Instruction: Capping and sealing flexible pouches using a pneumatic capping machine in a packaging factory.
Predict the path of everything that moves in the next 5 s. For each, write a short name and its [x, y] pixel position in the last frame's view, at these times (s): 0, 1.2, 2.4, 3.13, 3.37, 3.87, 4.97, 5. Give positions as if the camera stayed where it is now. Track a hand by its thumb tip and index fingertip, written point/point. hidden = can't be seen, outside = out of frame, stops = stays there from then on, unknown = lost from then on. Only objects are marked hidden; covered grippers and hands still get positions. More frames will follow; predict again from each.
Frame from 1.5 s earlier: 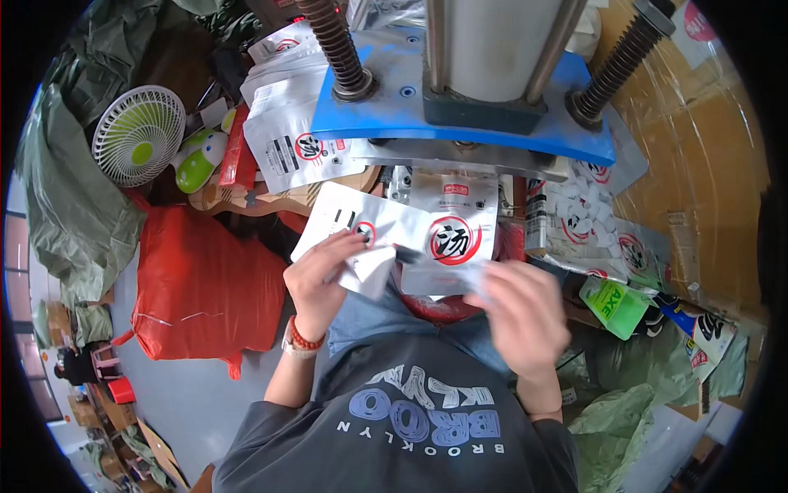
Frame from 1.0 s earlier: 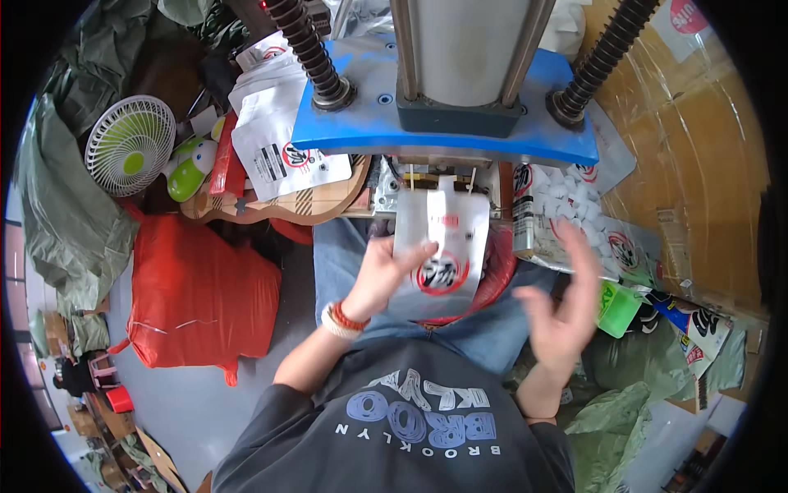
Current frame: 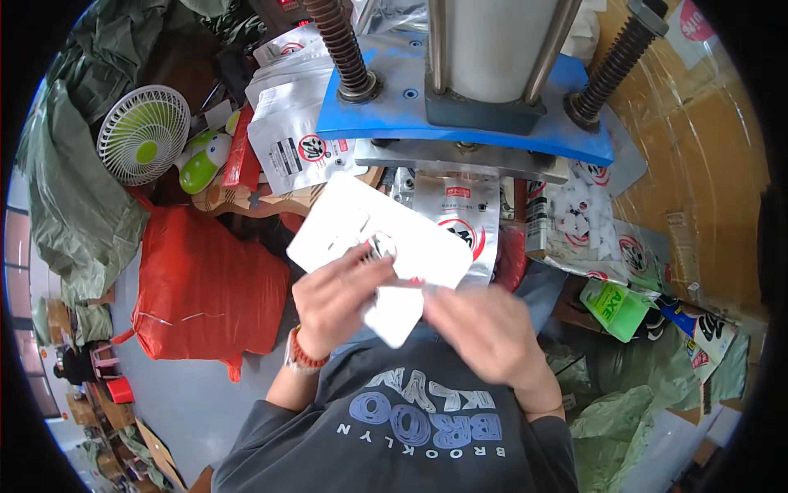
silver printed pouch: [376, 250] [448, 235] hidden hidden hidden hidden hidden hidden
silver printed pouch: [304, 152] [339, 215] [455, 237] [455, 237] hidden hidden hidden hidden
silver printed pouch: hidden [304, 149] [305, 159] [430, 288] [452, 257] [452, 232] hidden hidden
silver printed pouch: hidden hidden hidden [300, 151] [300, 151] [300, 151] [448, 269] [453, 272]
white plastic spout cap: hidden [573, 293] hidden [462, 178] hidden hidden hidden hidden
white plastic spout cap: hidden hidden [561, 256] [473, 305] [471, 203] hidden hidden hidden
white plastic spout cap: hidden hidden hidden hidden hidden hidden [525, 307] [514, 292]
left hand: [366, 286]/[380, 270] [332, 240]/[338, 217] [359, 212]/[336, 162] [422, 318]/[430, 308] [447, 256]/[450, 258] [376, 186]/[355, 157] [418, 282]/[439, 267] [418, 282]/[441, 266]
right hand: [451, 330]/[439, 315] [555, 300]/[576, 271] [553, 261]/[561, 245] [455, 324]/[469, 297] [497, 265]/[534, 216] [558, 262]/[561, 246] [505, 332]/[522, 285] [497, 320]/[511, 277]

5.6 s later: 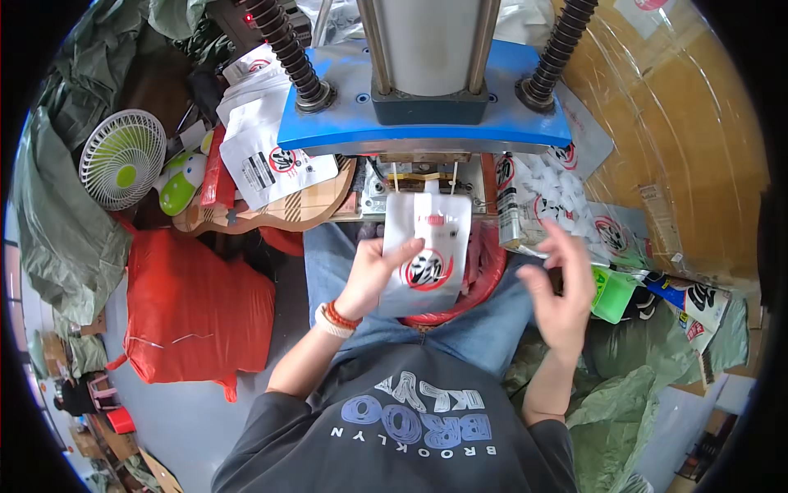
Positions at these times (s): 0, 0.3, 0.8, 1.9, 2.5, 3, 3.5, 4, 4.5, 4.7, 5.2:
silver printed pouch: [425, 253] [426, 231] [426, 230] hidden hidden hidden hidden hidden hidden hidden hidden
silver printed pouch: [277, 163] [277, 163] [326, 217] [424, 225] [424, 225] hidden hidden hidden hidden hidden hidden
silver printed pouch: hidden hidden [277, 158] [277, 158] [365, 272] [425, 248] [428, 230] [428, 230] hidden hidden hidden
silver printed pouch: hidden hidden hidden hidden [275, 159] [275, 159] [275, 159] [354, 257] [424, 262] [423, 231] [420, 231]
white plastic spout cap: hidden hidden hidden hidden [441, 311] [432, 172] hidden hidden hidden hidden hidden
white plastic spout cap: hidden hidden hidden hidden hidden hidden hidden [446, 285] [437, 192] hidden hidden
left hand: [421, 247]/[426, 244] [410, 211]/[413, 202] [312, 243]/[317, 226] [386, 203]/[375, 186] [358, 295]/[365, 282] [415, 233]/[422, 242] [334, 192]/[297, 154] [332, 285]/[352, 273] [410, 255]/[410, 263] [409, 212]/[414, 218] [345, 231]/[360, 235]
right hand: [517, 273]/[548, 219] [531, 220]/[535, 210] [526, 276]/[545, 251] [524, 239]/[532, 226] [434, 335]/[448, 312] [540, 268]/[577, 221] [532, 256]/[535, 238] [455, 303]/[454, 282] [489, 327]/[531, 267] [558, 299]/[549, 288] [475, 286]/[478, 274]

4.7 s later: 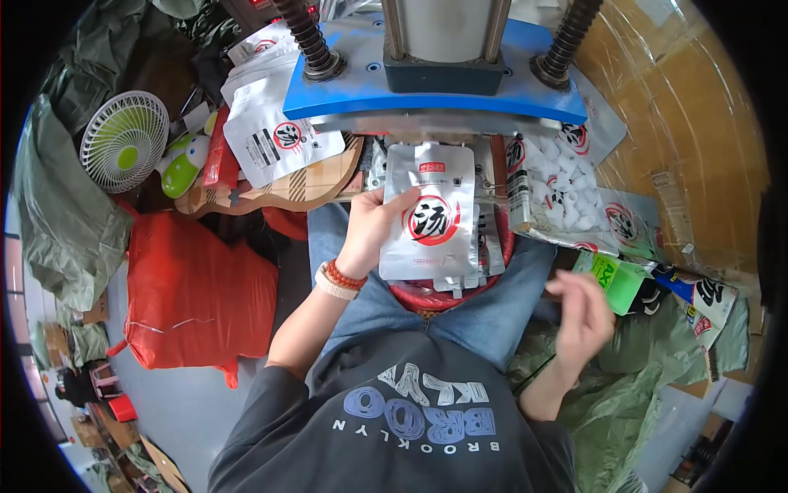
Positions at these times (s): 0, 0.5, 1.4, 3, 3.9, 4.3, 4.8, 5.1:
silver printed pouch: [428, 213] [425, 213] [438, 297] [357, 358] [324, 345] [471, 275] hidden hidden
white plastic spout cap: hidden hidden [483, 340] [400, 263] [350, 253] [480, 235] hidden hidden
left hand: [414, 193]/[419, 200] [348, 214]/[363, 218] [453, 341]/[459, 336] [406, 316]/[421, 332] [358, 315]/[364, 351] [436, 248]/[434, 235] [325, 116]/[285, 84] [328, 137]/[297, 103]
right hand: [567, 283]/[558, 272] [480, 272]/[484, 259] [519, 298]/[525, 290] [430, 279]/[428, 259] [416, 325]/[412, 311] [443, 296]/[439, 281] [584, 234]/[586, 225] [552, 204]/[560, 184]

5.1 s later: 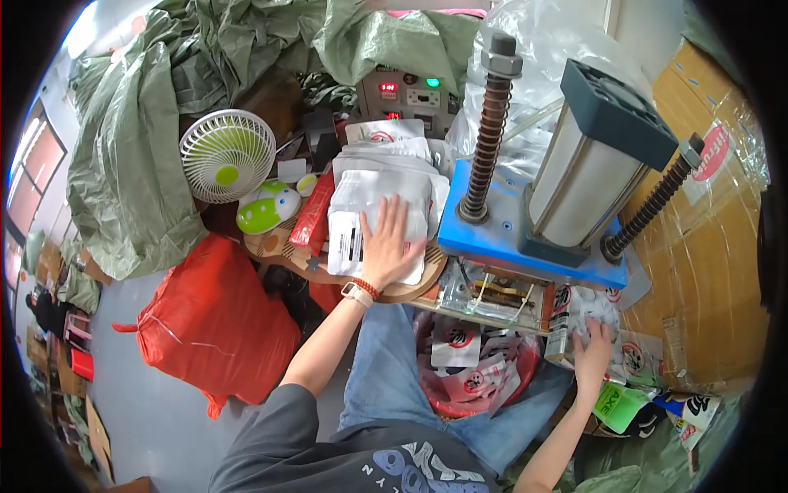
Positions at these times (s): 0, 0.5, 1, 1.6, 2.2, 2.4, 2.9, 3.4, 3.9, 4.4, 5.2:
silver printed pouch: [376, 243] [404, 306] [478, 367] [507, 322] [507, 322] [507, 322] hidden hidden hidden hidden hidden
silver printed pouch: hidden [384, 265] [384, 265] [384, 265] [444, 343] [463, 390] [482, 351] [489, 334] [489, 334] [489, 334] hidden
silver printed pouch: hidden hidden hidden hidden [388, 247] [388, 247] [388, 247] [388, 247] [408, 315] [461, 383] [484, 337]
silver printed pouch: hidden hidden hidden hidden hidden hidden hidden hidden [387, 246] [387, 246] [388, 285]
white plastic spout cap: hidden [564, 379] [499, 369] hidden hidden hidden hidden hidden hidden hidden hidden
white plastic spout cap: hidden hidden hidden hidden hidden [488, 418] [504, 327] hidden hidden hidden hidden
white plastic spout cap: hidden hidden hidden hidden hidden hidden hidden hidden [605, 348] [500, 382] hidden
left hand: [414, 242]/[398, 203] [391, 323]/[403, 309] [463, 377]/[465, 370] [460, 319]/[442, 282] [424, 357]/[435, 344] [447, 398]/[457, 385] [471, 367]/[475, 362] [460, 314]/[444, 282] [371, 333]/[388, 317] [452, 387]/[459, 379] [384, 310]/[385, 276]
right hand: [578, 337]/[588, 321] [560, 377]/[573, 364] [500, 385]/[508, 361] [577, 354]/[581, 340] [486, 396]/[495, 379] [491, 432]/[499, 415] [518, 370]/[539, 333] [572, 352]/[573, 342] [593, 353]/[604, 340] [489, 401]/[504, 371] [583, 363]/[585, 349]

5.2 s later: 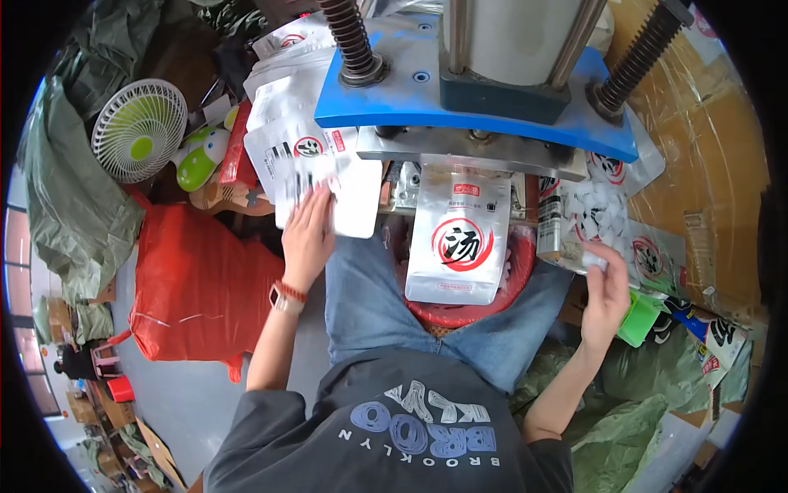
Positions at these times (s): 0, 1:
silver printed pouch: [327, 195] [466, 234]
left hand: [341, 223]/[330, 184] [457, 211]/[465, 209]
right hand: [589, 265]/[590, 247] [578, 231]/[596, 212]

